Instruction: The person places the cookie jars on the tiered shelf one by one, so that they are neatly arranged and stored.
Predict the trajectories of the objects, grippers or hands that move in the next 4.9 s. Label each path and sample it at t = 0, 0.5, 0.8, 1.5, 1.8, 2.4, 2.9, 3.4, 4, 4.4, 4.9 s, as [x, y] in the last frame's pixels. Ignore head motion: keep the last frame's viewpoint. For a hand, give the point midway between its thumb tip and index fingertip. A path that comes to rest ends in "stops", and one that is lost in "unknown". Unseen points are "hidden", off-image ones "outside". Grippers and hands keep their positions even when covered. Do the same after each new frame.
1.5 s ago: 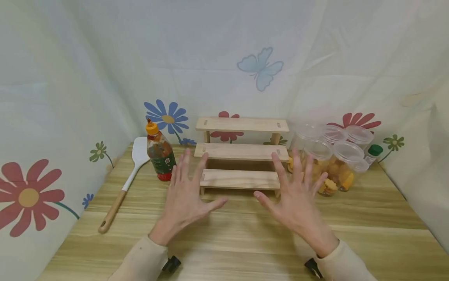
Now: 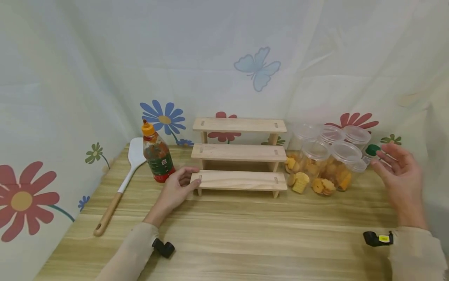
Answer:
small clear jar of orange cookies: [350, 175] [350, 175] [350, 175] [350, 175] [355, 172] [384, 151] [382, 121] [318, 105] [254, 105] [229, 111] [210, 108]
right hand: [370, 151] [351, 162] [345, 167] [342, 171] [347, 169] [377, 148] [371, 117] [311, 104] [248, 101] [225, 107] [205, 104]

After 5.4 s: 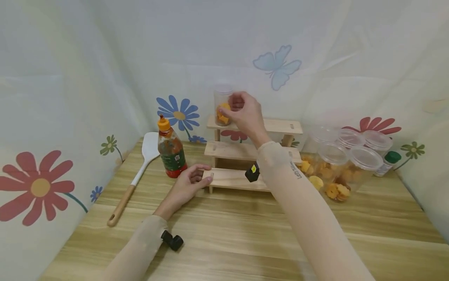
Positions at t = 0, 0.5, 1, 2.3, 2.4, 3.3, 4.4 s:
right hand: [220, 106] [228, 107] [265, 107] [363, 153] [360, 154] [349, 161] [349, 171]

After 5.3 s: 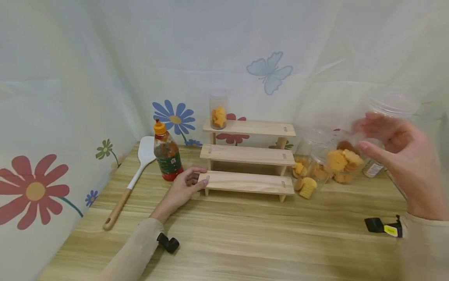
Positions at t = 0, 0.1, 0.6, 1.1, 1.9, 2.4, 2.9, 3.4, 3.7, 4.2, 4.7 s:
tall clear jar of round and brown cookies: [366, 137] [354, 128] [296, 103] [261, 99] [250, 103] stops
right hand: [354, 132] [343, 124] [286, 100] [256, 97] [247, 103] [246, 106] [248, 110] [266, 109] [288, 114] [330, 135] [322, 153]

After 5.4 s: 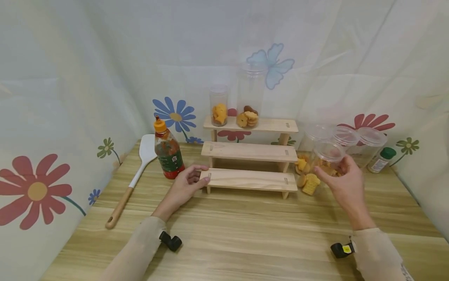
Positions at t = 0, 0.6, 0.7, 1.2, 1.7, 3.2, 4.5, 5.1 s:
tall clear jar of square yellow crackers: [319, 168] [319, 167] [319, 167] [318, 167] [318, 168] [306, 104] [285, 97] [285, 97]
right hand: [315, 159] [311, 165] [310, 166] [308, 169] [307, 168] [293, 108] [276, 102] [278, 103]

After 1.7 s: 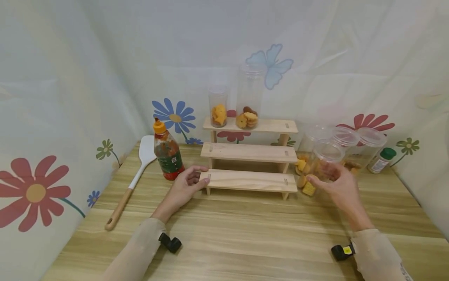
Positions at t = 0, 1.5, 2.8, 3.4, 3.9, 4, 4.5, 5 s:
tall clear jar of square yellow crackers: [318, 169] [305, 105] [284, 98] stops
right hand: [307, 168] [293, 108] [275, 103] [278, 103] [289, 101] [293, 100] [329, 95] [373, 108]

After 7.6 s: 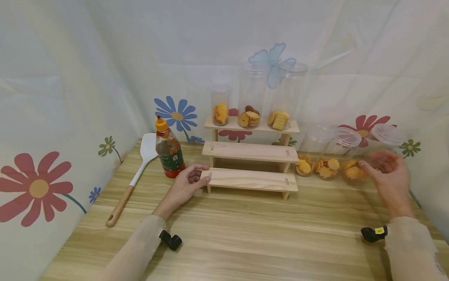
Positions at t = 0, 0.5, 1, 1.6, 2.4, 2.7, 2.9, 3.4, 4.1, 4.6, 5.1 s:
tall clear jar of round orange cookies: [371, 153] [384, 146] [379, 136] [332, 128] [260, 123] [242, 123] [232, 122] [219, 126] stops
right hand: [361, 157] [373, 146] [363, 139] [321, 134] [256, 127] [238, 126] [229, 126] [216, 129] [214, 131] [215, 133] [234, 134]

